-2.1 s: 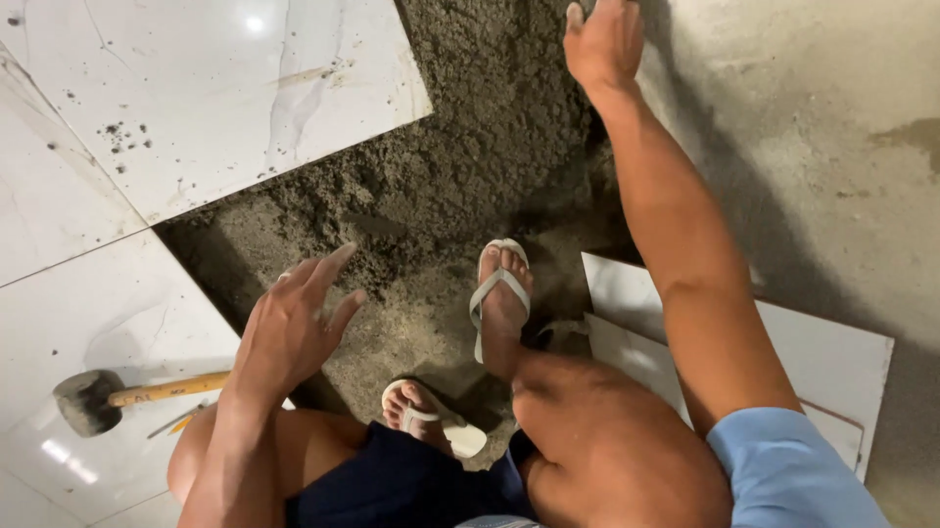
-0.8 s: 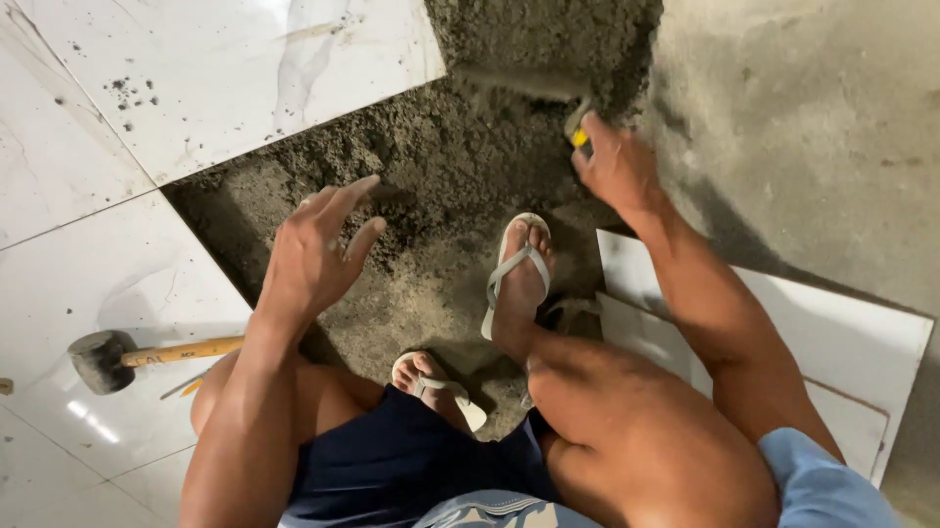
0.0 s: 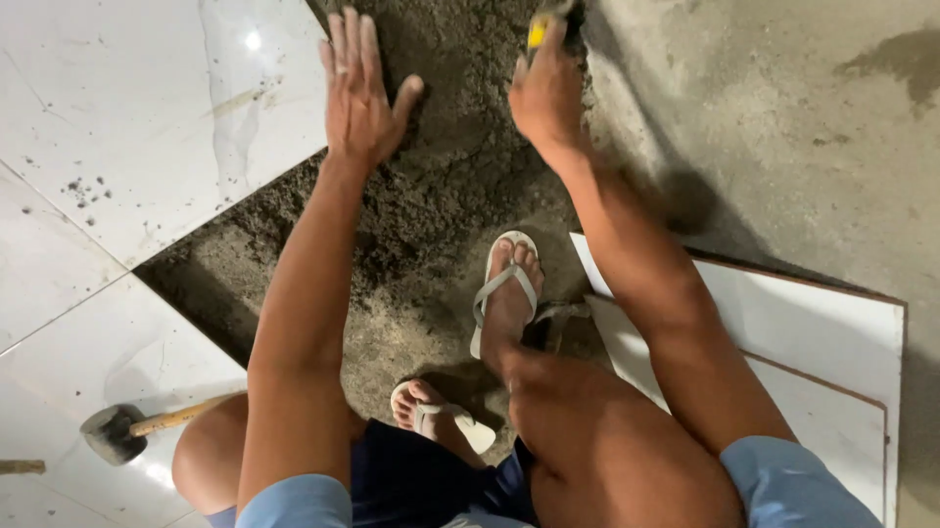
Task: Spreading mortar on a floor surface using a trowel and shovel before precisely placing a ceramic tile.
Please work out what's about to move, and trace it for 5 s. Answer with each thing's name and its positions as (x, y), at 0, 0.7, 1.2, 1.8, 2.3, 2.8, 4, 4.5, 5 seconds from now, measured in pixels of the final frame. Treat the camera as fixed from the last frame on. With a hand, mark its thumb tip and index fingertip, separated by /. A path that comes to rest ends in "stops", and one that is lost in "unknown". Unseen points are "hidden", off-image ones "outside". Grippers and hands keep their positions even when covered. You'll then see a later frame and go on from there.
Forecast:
pointed trowel with yellow and black handle: (549, 18) outside (543, 56) (545, 94) (536, 52) (520, 138) (468, 189) (428, 255) (520, 204)
left hand: (420, 80)/(366, 21) (451, 145)/(425, 79) (432, 42)/outside (491, 53)/outside (448, 102)/(411, 37) (429, 215)/(407, 167) (259, 270)/(227, 246) (212, 266)/(184, 244) (178, 278)/(158, 260)
right hand: (518, 65)/(558, 22) outside (510, 102)/(542, 76) (535, 155)/(537, 123) (532, 110)/(531, 84) (524, 201)/(526, 180) (449, 245)/(469, 224) (401, 296)/(417, 278) (469, 243)/(489, 227)

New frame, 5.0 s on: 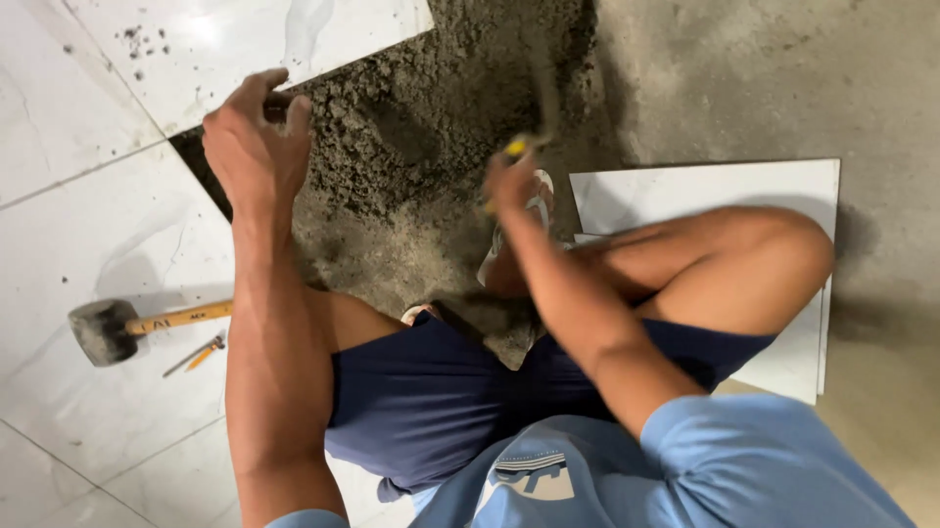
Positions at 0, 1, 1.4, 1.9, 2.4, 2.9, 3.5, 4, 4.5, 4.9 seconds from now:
pointed trowel with yellow and black handle: (543, 125) (438, 202) (490, 178) (440, 166) (569, 102) (446, 189) (451, 211) (487, 190) (510, 106) outside
left hand: (292, 93)/(276, 70) (352, 87)/(329, 55) (349, 82)/(331, 56) (330, 94)/(315, 66) (303, 102)/(290, 79) (321, 94)/(312, 69) (298, 87)/(299, 69) (313, 92)/(303, 82) (320, 65)/(307, 34) (380, 98)/(378, 60)
right hand: (496, 158)/(511, 149) (408, 242)/(431, 224) (458, 199)/(473, 187) (425, 208)/(436, 192) (520, 126)/(538, 128) (416, 227)/(434, 209) (425, 246)/(448, 228) (442, 217)/(454, 214) (464, 148)/(480, 142) (544, 52)/(549, 72)

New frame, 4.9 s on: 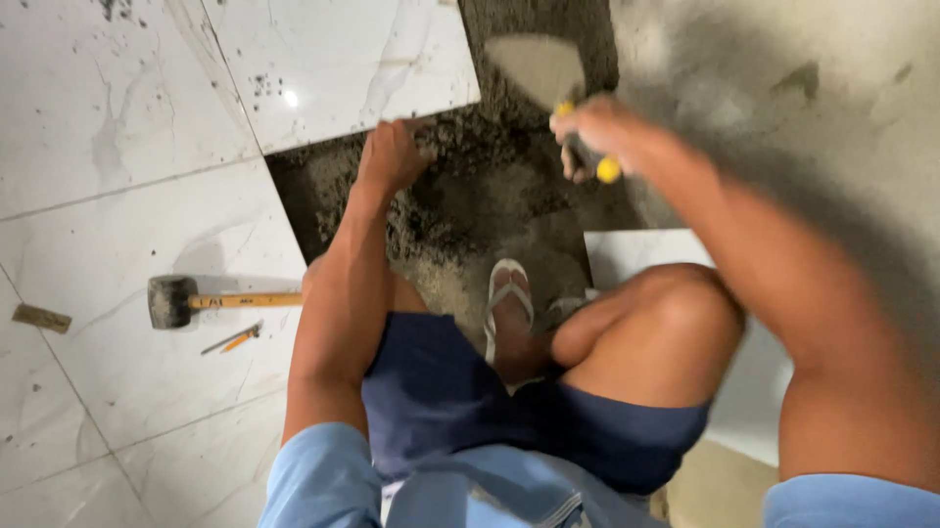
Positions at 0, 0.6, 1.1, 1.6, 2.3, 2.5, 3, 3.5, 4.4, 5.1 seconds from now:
pointed trowel with yellow and black handle: (555, 91) outside outside outside outside outside (564, 12) (510, 137) (536, 72) outside
left hand: (423, 154)/(426, 126) (387, 126)/(363, 88) (173, 396)/(133, 392) (225, 294)/(206, 287) (272, 222)/(260, 209) (283, 225)/(272, 210) (276, 199)/(268, 192) (297, 174)/(287, 163) (312, 190)/(303, 177) (295, 207)/(286, 193)
right hand: (553, 127)/(556, 142) outside/(491, 7) outside outside outside outside (561, 27)/(561, 45) (518, 161)/(536, 157) (557, 86)/(570, 100) outside

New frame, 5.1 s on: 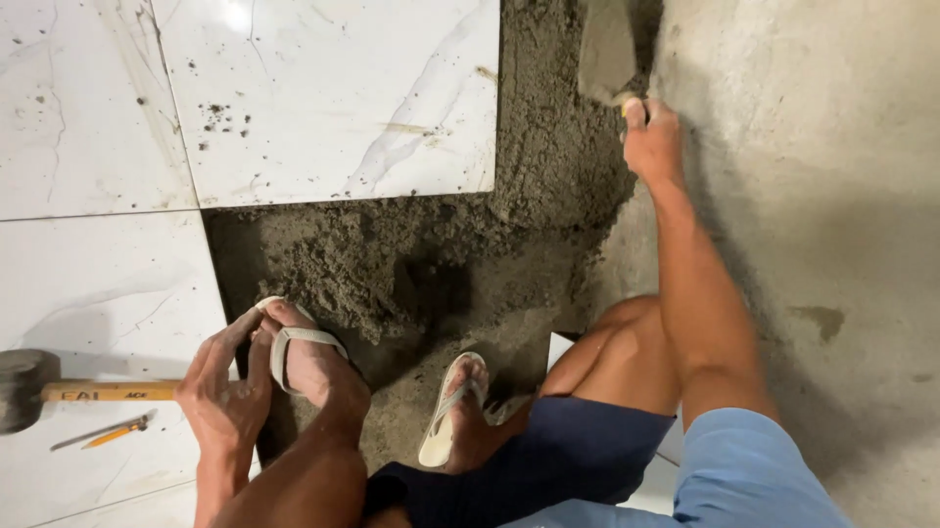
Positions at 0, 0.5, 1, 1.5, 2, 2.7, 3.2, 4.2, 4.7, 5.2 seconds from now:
pointed trowel with yellow and black handle: (614, 81) (591, 17) (563, 39) (565, 14) (584, 16) (570, 2) (642, 29) (621, 44) (627, 64) (641, 81)
right hand: (634, 96)/(629, 107) (615, 20)/(609, 35) (597, 42)/(582, 65) (579, 24)/(579, 41) (603, 20)/(598, 39) outside (664, 35)/(657, 57) (648, 52)/(638, 72) (655, 72)/(638, 93) (660, 85)/(641, 110)

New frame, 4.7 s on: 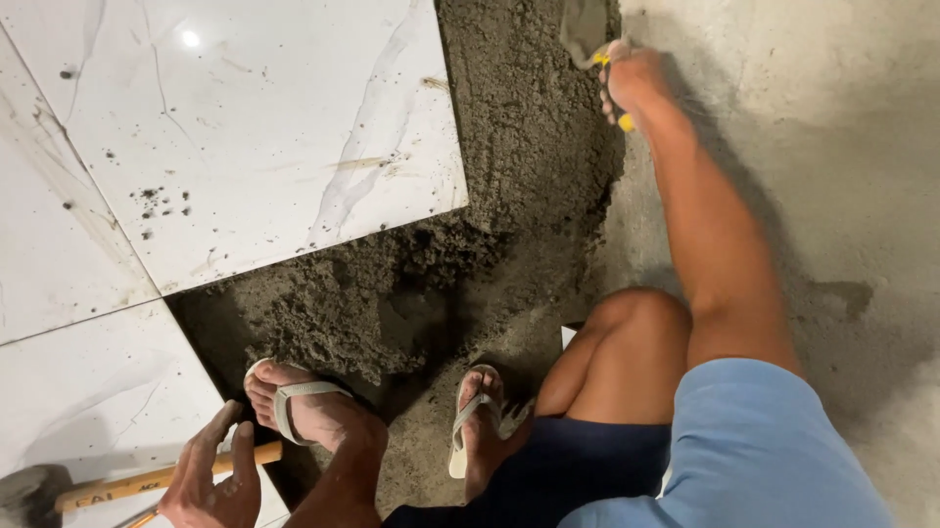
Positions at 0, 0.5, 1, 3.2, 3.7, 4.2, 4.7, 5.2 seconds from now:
pointed trowel with yellow and black handle: (590, 47) (610, 64) (601, 78) (634, 162) (643, 148) (623, 190) (634, 235) (600, 285)
right hand: (624, 51)/(608, 77) (631, 65)/(614, 96) (623, 88)/(607, 106) (641, 170)/(630, 184) (645, 155)/(646, 185) (627, 210)/(612, 211) (617, 284)/(620, 279) (562, 329)/(559, 329)

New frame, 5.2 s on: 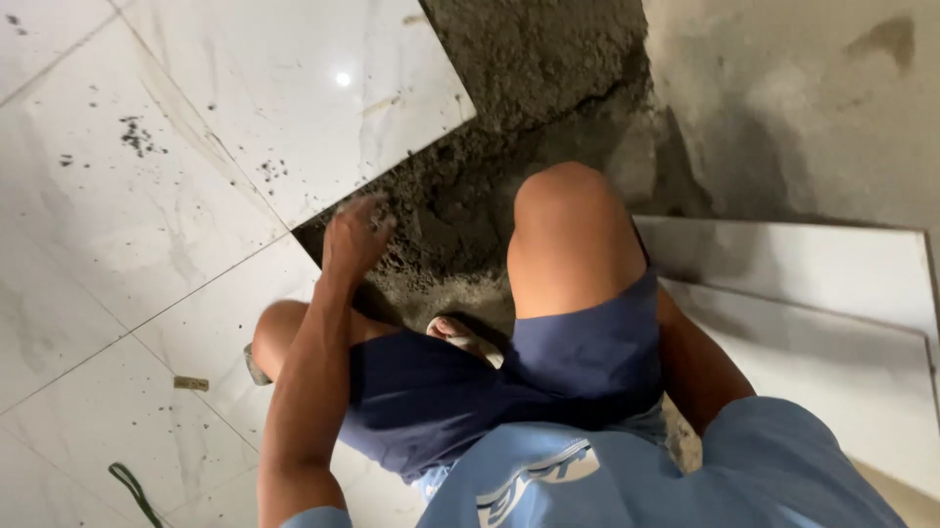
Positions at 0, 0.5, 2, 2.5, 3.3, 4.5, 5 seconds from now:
pointed trowel with yellow and black handle: (599, 149) (595, 201) stops
white cut ceramic tile: (808, 374) (808, 374) (808, 374) (808, 387) (828, 437) (764, 422) hidden
metal float trowel: hidden hidden (688, 357) (703, 388) (703, 388) hidden hidden
left hand: (395, 225)/(387, 202) (511, 204)/(516, 181) (607, 198)/(613, 173) (771, 343)/(802, 318) (795, 351)/(791, 328) (741, 334)/(780, 308) (549, 123)/(548, 80)
right hand: (595, 211)/(602, 214) (601, 228)/(615, 237) (680, 318)/(679, 299) (868, 493)/(869, 481) outside (762, 429)/(785, 404) unknown

